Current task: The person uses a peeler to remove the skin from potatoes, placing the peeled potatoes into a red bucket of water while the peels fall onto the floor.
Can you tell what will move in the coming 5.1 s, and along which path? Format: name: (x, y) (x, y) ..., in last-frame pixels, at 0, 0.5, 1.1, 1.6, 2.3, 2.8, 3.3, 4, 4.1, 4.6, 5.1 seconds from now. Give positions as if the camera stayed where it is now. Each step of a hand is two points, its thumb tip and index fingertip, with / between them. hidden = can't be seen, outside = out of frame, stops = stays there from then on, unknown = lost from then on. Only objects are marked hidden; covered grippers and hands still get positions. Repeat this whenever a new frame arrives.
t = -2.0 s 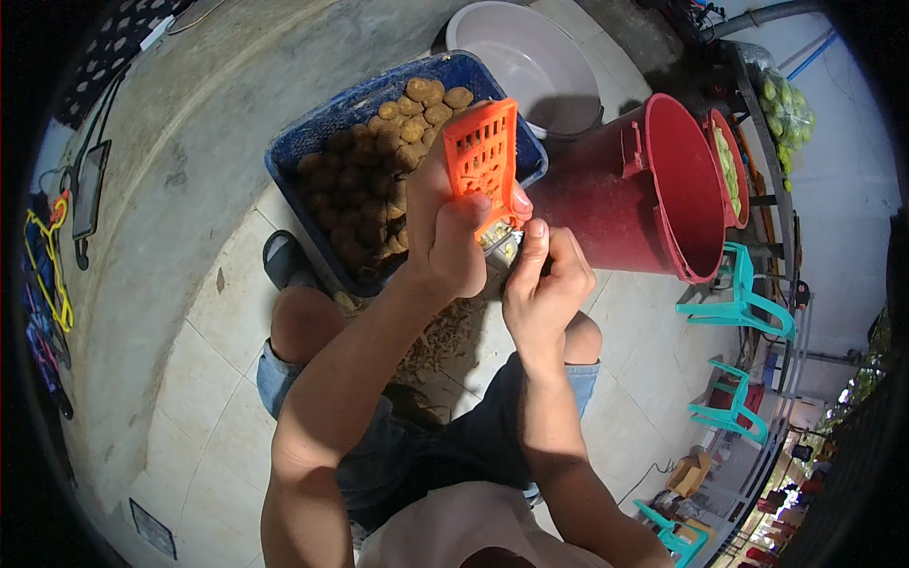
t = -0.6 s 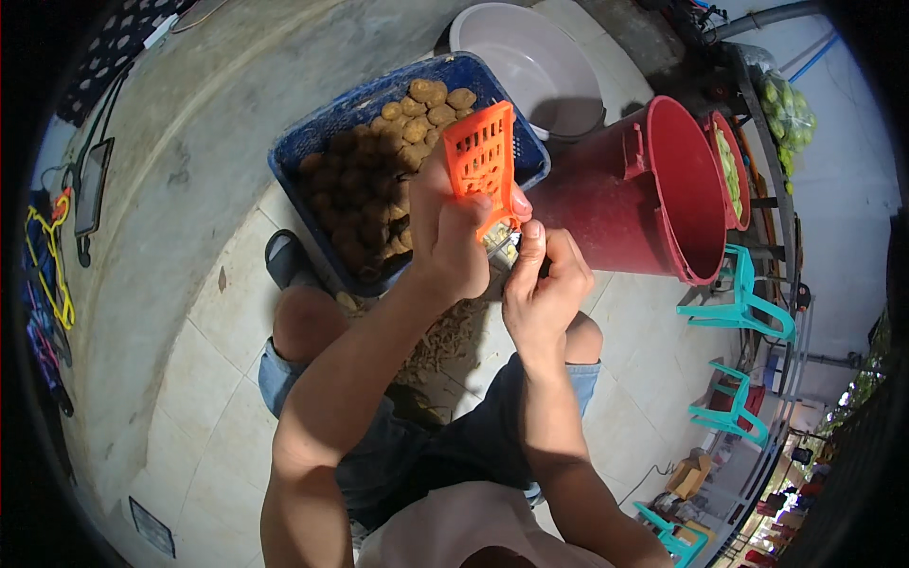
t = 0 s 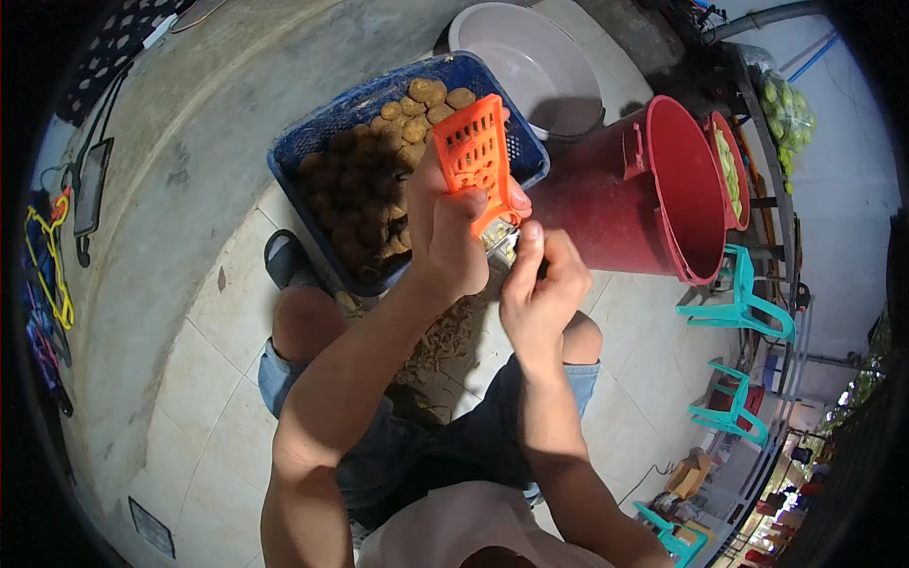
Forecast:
orange peeler with grater handle: (476, 162) (459, 159) (466, 168) (528, 302) (575, 266) (573, 261) (568, 263) (544, 251) (539, 259) (540, 268) (537, 276)
blue utility knife: (517, 237) (568, 234) (576, 269) (600, 258) (620, 259) (615, 253) (607, 254) (587, 251) (583, 261) stops
oval potato: hidden hidden hidden hidden hidden hidden hidden (471, 229) (470, 254) (454, 314) (464, 319)
left hand: (486, 187)/(490, 118) (462, 182)/(487, 119) (448, 183)/(511, 147) (539, 275)/(529, 300) (500, 317)/(497, 315) (386, 219)/(372, 209) (386, 213)/(371, 203) (459, 234)/(489, 203) (460, 267)/(483, 229) (449, 347)/(465, 286) (457, 351)/(474, 290)
right hand: (528, 227)/(524, 257) (570, 218)/(560, 249) (569, 265)/(572, 275) (563, 263)/(566, 244) (595, 261)/(603, 253) (582, 257)/(598, 251) (576, 256)/(594, 252) (543, 254)/(563, 233) (537, 263)/(556, 241) (517, 273)/(540, 253) (519, 281)/(543, 257)

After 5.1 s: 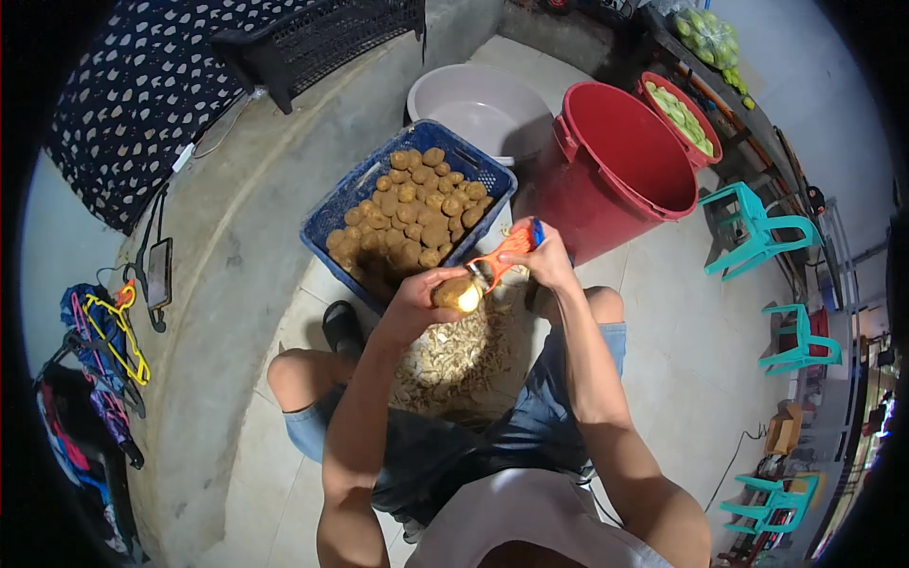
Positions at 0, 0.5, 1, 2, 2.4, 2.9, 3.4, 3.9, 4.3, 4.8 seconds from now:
orange peeler with grater handle: (508, 253) (499, 256) (493, 256) (494, 257) (508, 249) (489, 245) (488, 244) (483, 242) (505, 230) (507, 233)
blue utility knife: (537, 233) (529, 238) (524, 237) (527, 233) (541, 234) (518, 229) (515, 221) (509, 224) (537, 217) (540, 217)
oval potato: (456, 294) (453, 280) (451, 277) (449, 288) (441, 267) (442, 264) (455, 273) (445, 267) (449, 261) (453, 265)
left hand: (454, 316)/(460, 275) (455, 298)/(455, 262) (450, 286)/(457, 259) (462, 299)/(461, 264) (428, 281)/(435, 246) (449, 276)/(445, 245) (457, 286)/(462, 257) (450, 279)/(454, 252) (440, 270)/(446, 247) (448, 278)/(455, 252)
right hand: (495, 261)/(508, 238) (491, 257)/(507, 232) (490, 256)/(509, 234) (492, 255)/(505, 231) (503, 245)/(513, 230) (480, 250)/(492, 225) (482, 245)/(491, 225) (488, 239)/(503, 215) stops

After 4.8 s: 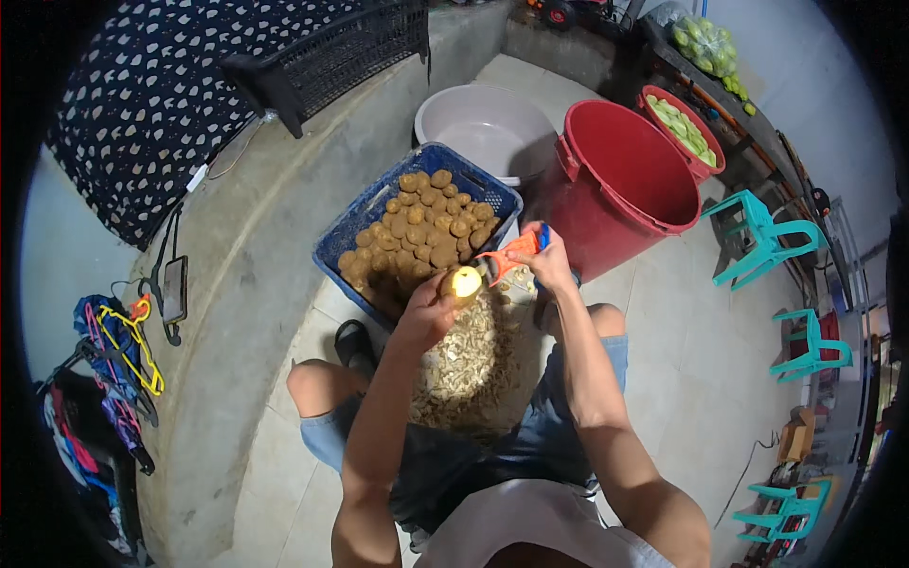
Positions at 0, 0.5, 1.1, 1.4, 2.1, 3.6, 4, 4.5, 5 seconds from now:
orange peeler with grater handle: (513, 254) (498, 260) (496, 262) (497, 267) (491, 268) (518, 259) (482, 298) stops
blue utility knife: (544, 237) (530, 242) (526, 246) (528, 248) (519, 250) (547, 243) (496, 279) (484, 286) (489, 280)
left hand: (456, 299)/(463, 273) (460, 295)/(465, 273) (459, 294)/(463, 268) (462, 297)/(465, 268) (457, 304)/(455, 270) (472, 323)/(472, 282) (454, 302)/(451, 265) (445, 294)/(444, 264) (451, 293)/(448, 266)
right hand: (500, 259)/(515, 239) (493, 261)/(509, 240) (486, 265)/(501, 244) (489, 270)/(505, 248) (487, 272)/(504, 245) (501, 269)/(515, 246) (484, 295)/(492, 270) (473, 309)/(487, 281) (485, 297)/(484, 277)

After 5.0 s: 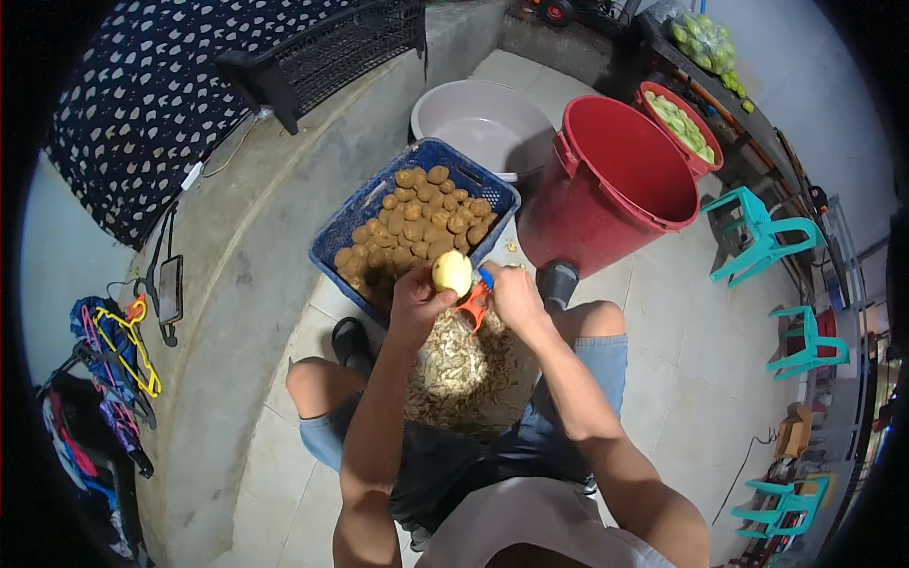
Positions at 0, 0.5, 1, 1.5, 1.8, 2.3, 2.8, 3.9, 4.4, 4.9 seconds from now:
orange peeler with grater handle: (476, 301) (502, 271) (510, 263) (516, 259) (512, 262) (499, 267) (510, 259) (514, 259) (512, 262) (500, 268)
blue utility knife: (486, 277) (538, 255) (547, 249) (553, 246) (548, 248) (533, 253) (548, 244) (550, 249) (552, 251) (540, 256)
oval potato: (452, 274) (440, 284) (457, 288) (463, 287) (456, 284) (460, 287) (463, 290) (459, 287) (456, 278) (421, 278)
left hand: (448, 291)/(444, 263) (452, 304)/(444, 264) (455, 304)/(452, 271) (457, 304)/(460, 271) (447, 289)/(459, 267) (459, 300)/(464, 272) (460, 305)/(462, 273) (455, 304)/(456, 270) (448, 290)/(447, 266) (402, 270)/(423, 261)
right hand: (482, 294)/(481, 274) (493, 276)/(508, 252) (493, 266)/(508, 247) (502, 265)/(518, 246) (496, 265)/(513, 245) (486, 275)/(503, 249) (500, 265)/(516, 245) (501, 266)/(517, 245) (500, 267)/(518, 247) (503, 259)/(516, 246)

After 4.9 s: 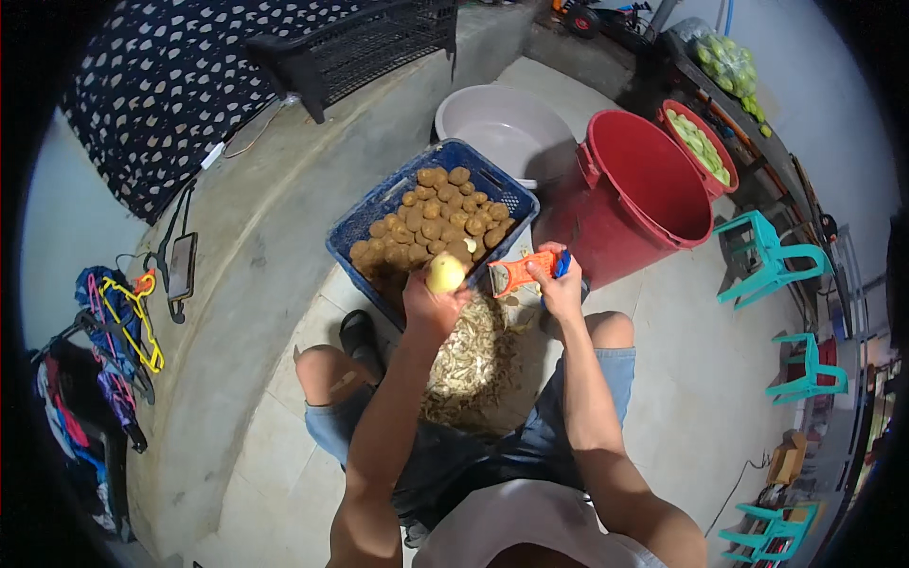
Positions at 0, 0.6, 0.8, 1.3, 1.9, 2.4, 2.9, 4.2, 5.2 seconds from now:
orange peeler with grater handle: (523, 271) (498, 287) (497, 289) (516, 275) (510, 286) (517, 274) (513, 281) (522, 273) (520, 274)
blue utility knife: (562, 263) (540, 277) (545, 277) (562, 266) (552, 272) (562, 264) (560, 268) (566, 267) (567, 266)
oval potato: (445, 274) (460, 297) (460, 297) (475, 300) (468, 300) (475, 298) (435, 273) (476, 303) (474, 304)
left hand: (427, 264)/(448, 258) (453, 276)/(469, 291) (447, 274)/(466, 284) (454, 280)/(463, 283) (451, 280)/(463, 290) (461, 285)/(475, 296) (420, 263)/(444, 266) (461, 286)/(471, 292) (460, 289)/(470, 290)
right hand: (527, 263)/(539, 251) (518, 264)/(524, 257) (515, 270)/(520, 263) (523, 258)/(524, 255) (519, 266)/(520, 262) (528, 259)/(530, 256) stops

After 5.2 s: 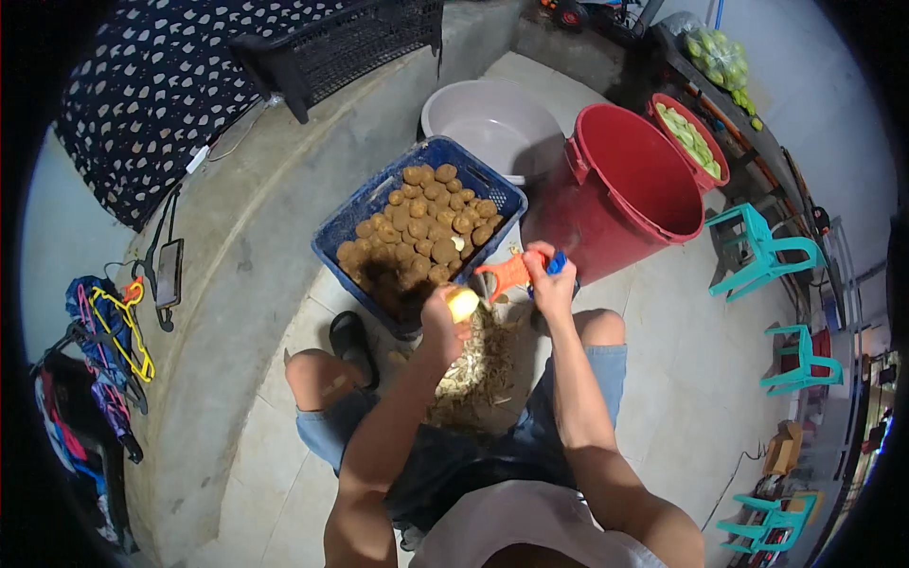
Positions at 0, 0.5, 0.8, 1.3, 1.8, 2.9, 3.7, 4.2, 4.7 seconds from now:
orange peeler with grater handle: (507, 273) (553, 260) (609, 267) (614, 279) (597, 276) (515, 280) (497, 293) (507, 286) (512, 280)
blue utility knife: (555, 264) (602, 255) (644, 274) (646, 278) (627, 256) (551, 262) (535, 268) (542, 265) (544, 262)
oval potato: (462, 304) (466, 311) (504, 306) hidden hidden hidden hidden hidden hidden
small potato: hidden hidden hidden hidden hidden (482, 309) (479, 305) (474, 300) (462, 303)
left hand: (446, 289)/(456, 290) (458, 289)/(458, 292) (506, 282)/(509, 291) (512, 242)/(509, 234) (407, 241)/(399, 219) (491, 323)/(493, 293) (483, 314)/(486, 292) (475, 311)/(481, 288) (455, 288)/(466, 278)
right hand: (517, 259)/(520, 255) (574, 242)/(576, 236) (626, 254)/(624, 249) (629, 260)/(626, 259) (606, 252)/(605, 252) (524, 256)/(523, 254) (517, 256)/(516, 258) stops

